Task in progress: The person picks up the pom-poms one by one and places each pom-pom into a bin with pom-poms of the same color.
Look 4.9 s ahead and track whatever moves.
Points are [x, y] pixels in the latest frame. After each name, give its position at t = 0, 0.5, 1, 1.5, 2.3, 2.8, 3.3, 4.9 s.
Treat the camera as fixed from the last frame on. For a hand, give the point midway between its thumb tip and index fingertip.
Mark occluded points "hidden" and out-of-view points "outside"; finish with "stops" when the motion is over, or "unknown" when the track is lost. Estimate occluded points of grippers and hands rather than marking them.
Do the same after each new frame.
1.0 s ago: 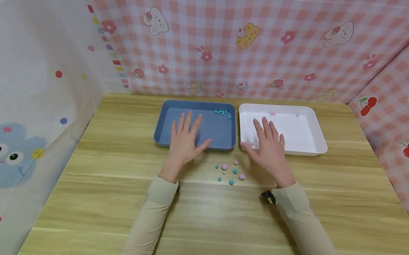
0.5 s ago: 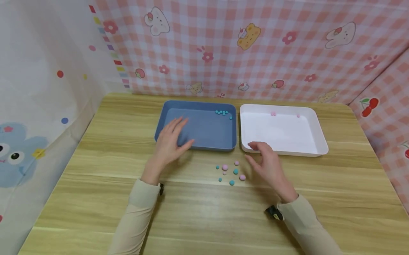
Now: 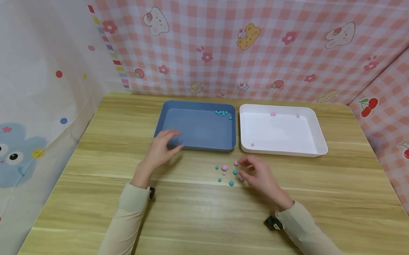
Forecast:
medium teal pom-pom: [235, 172] [235, 172] [235, 173] [236, 171] [235, 157] [232, 148] [229, 140] [210, 119]
left hand: [182, 140] [176, 145] stops
right hand: [235, 166] [231, 170] [231, 173] [232, 170] [232, 156] [229, 147] [227, 140] [209, 119]

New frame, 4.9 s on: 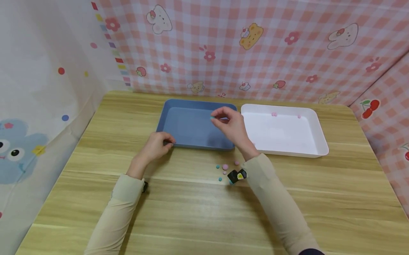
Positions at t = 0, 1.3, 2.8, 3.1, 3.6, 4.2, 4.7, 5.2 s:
medium teal pom-pom: [212, 118] [206, 110] [191, 143] stops
right hand: [211, 118] [205, 109] [218, 134] [221, 145] [226, 162] [227, 176] [226, 178] [226, 180]

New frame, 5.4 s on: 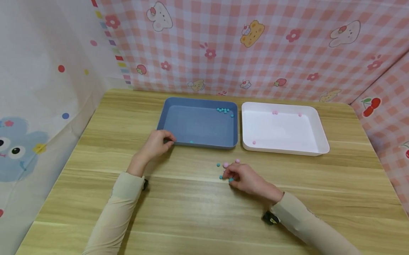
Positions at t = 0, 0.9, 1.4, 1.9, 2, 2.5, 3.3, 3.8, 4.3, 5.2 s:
large teal pom-pom: [231, 180] [228, 152] [223, 139] [218, 130] [217, 128] [213, 122] [211, 117] [210, 115] [217, 126] [230, 145]
right hand: [226, 178] [224, 150] [220, 137] [215, 129] [214, 126] [211, 121] [209, 116] [208, 113] [208, 113] [213, 119]

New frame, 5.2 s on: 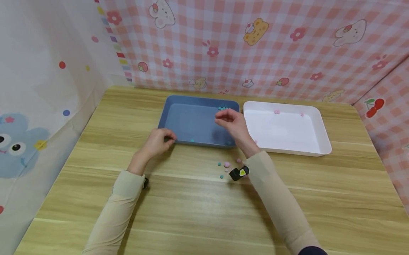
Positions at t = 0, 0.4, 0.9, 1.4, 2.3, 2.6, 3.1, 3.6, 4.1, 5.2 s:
small teal pom-pom: [219, 164] [219, 164] [219, 164] [219, 164] [217, 162] [216, 161] [215, 154] [215, 137] [214, 126] [210, 113]
right hand: [214, 118] [216, 131] [216, 148] [215, 158] [214, 160] [214, 159] [212, 152] [213, 136] [212, 124] [208, 111]

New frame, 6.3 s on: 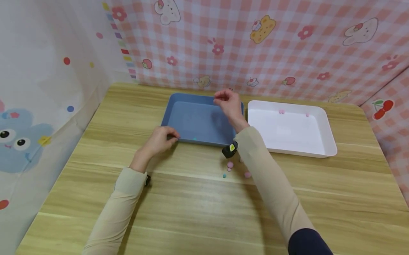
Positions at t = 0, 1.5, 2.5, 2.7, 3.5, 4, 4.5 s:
small teal pom-pom: [215, 100] [223, 132] stops
small teal pom-pom: [224, 176] [224, 176] [224, 176] [224, 176] [224, 176] [223, 177] [222, 167]
right hand: [213, 100] [221, 118] [221, 159] [220, 166] [219, 173] [218, 174] [219, 165]

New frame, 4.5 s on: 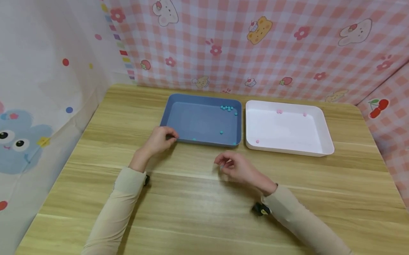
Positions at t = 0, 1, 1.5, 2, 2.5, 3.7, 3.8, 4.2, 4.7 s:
small teal pom-pom: [221, 166] [219, 126] [215, 112] [212, 105] [210, 102] [184, 132] [184, 132] hidden hidden
right hand: [218, 164] [217, 125] [213, 111] [210, 103] [209, 101] [210, 99] [211, 100] [220, 105] [233, 113]

